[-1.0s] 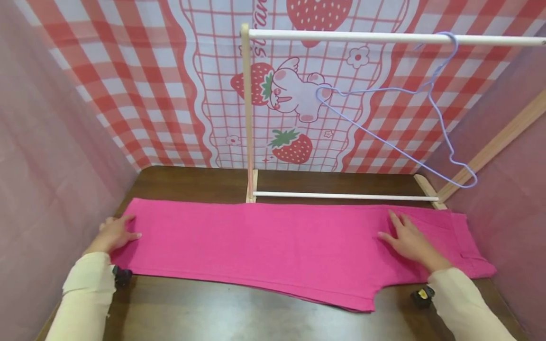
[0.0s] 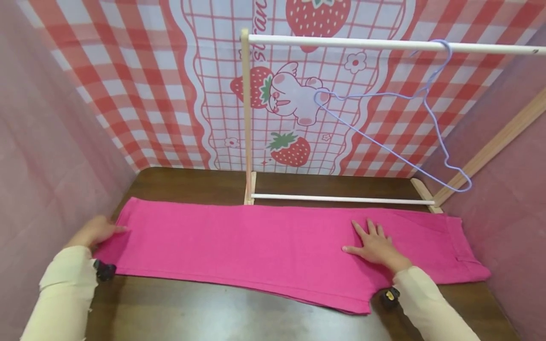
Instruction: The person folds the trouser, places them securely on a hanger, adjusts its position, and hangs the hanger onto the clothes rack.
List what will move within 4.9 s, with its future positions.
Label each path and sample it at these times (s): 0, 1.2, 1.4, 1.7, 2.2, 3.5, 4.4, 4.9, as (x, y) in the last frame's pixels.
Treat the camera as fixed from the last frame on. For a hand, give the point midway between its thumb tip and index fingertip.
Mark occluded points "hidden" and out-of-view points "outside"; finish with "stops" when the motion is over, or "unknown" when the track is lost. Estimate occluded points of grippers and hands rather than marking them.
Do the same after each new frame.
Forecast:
pink trousers: (297, 250) (299, 251) (301, 251) (302, 251) (306, 252) (319, 253) (325, 252) (329, 254)
left hand: (127, 232) (149, 221) (153, 219) (159, 214) (167, 209) (223, 215) (262, 221) (288, 221)

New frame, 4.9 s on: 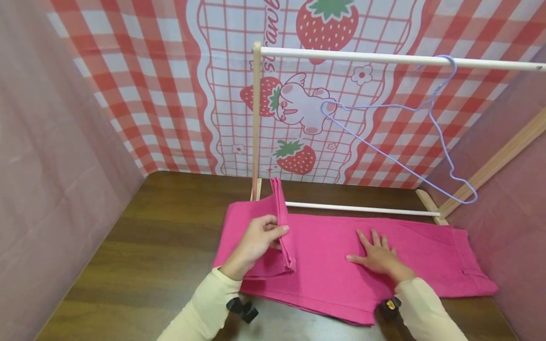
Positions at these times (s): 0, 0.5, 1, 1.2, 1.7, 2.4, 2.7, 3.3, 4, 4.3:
pink trousers: (333, 261) (337, 261) (339, 261) (338, 261) (337, 263) (337, 265) (335, 269) (370, 250) stops
left hand: (293, 227) (313, 228) (307, 226) stops

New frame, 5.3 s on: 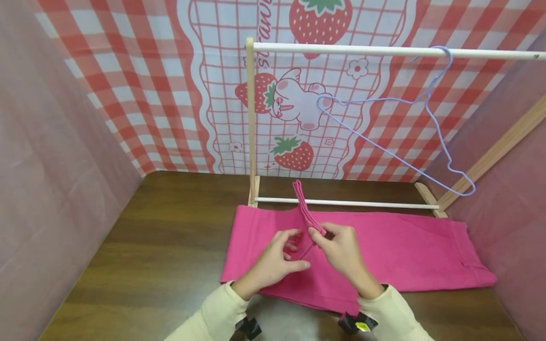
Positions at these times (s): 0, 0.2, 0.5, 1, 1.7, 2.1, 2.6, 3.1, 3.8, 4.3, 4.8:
pink trousers: (370, 248) (370, 247) (329, 266) (333, 261) (338, 256) (339, 256) (340, 257) (328, 258) (289, 259) (275, 260) (277, 259)
left hand: (311, 245) (303, 247) (288, 245) (266, 243) (247, 246) (240, 252) (239, 246) (223, 234) (174, 219) (158, 230) (168, 238)
right hand: (317, 234) (317, 232) (319, 229) (327, 223) (344, 215) (353, 215) (354, 215) (338, 211) (293, 203) (274, 201) (289, 195)

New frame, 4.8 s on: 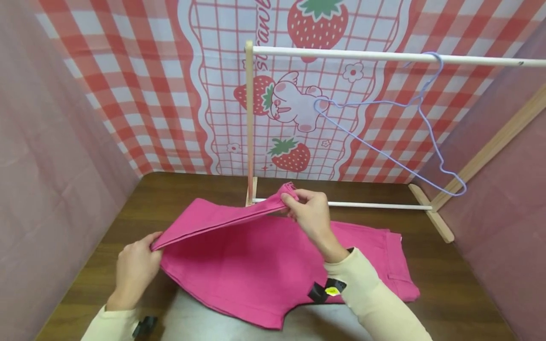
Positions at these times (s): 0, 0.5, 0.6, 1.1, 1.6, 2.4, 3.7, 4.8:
pink trousers: (275, 258) (282, 257) (284, 257) (288, 256) (293, 256) (302, 255) (314, 259) (310, 261)
left hand: (166, 237) (181, 241) (182, 242) (190, 242) (201, 246) (216, 253) (228, 263) (228, 272)
right hand: (287, 195) (313, 194) (318, 194) (341, 195) (364, 201) (404, 211) (422, 266) (416, 299)

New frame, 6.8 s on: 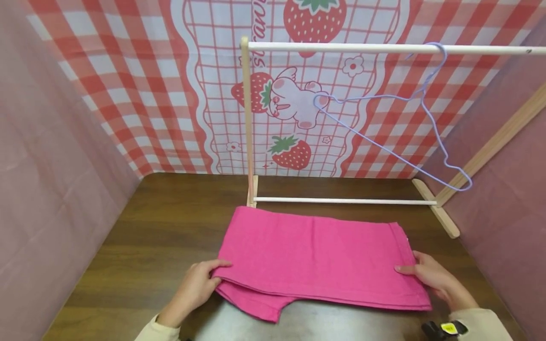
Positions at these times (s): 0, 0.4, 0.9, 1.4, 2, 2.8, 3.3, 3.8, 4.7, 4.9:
pink trousers: (314, 261) (313, 258) (314, 257) (300, 246) (299, 248) stops
left hand: (232, 270) (230, 278) (229, 270) (217, 265) (218, 275) (219, 269) (219, 230) (229, 209) (225, 211) (227, 214)
right hand: (402, 259) (400, 253) (402, 249) (384, 234) (382, 238) (384, 240) (382, 227) (374, 220) stops

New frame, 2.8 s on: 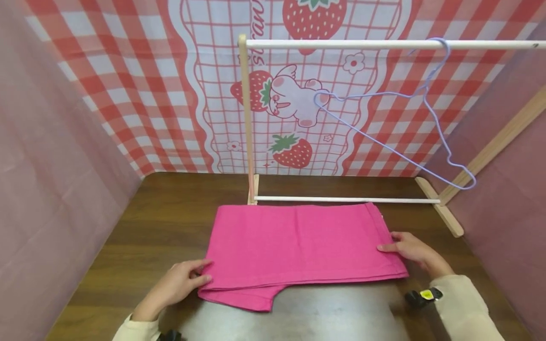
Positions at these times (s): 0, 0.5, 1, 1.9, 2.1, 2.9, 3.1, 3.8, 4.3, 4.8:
left hand: (220, 269) (220, 229) (230, 208) (226, 210) (228, 213) (225, 214) (224, 219) (223, 235) (220, 245) (220, 264)
right hand: (386, 239) (384, 226) (376, 219) (376, 224) (376, 221) (378, 225) (379, 230) (383, 238) (381, 230) (282, 243)

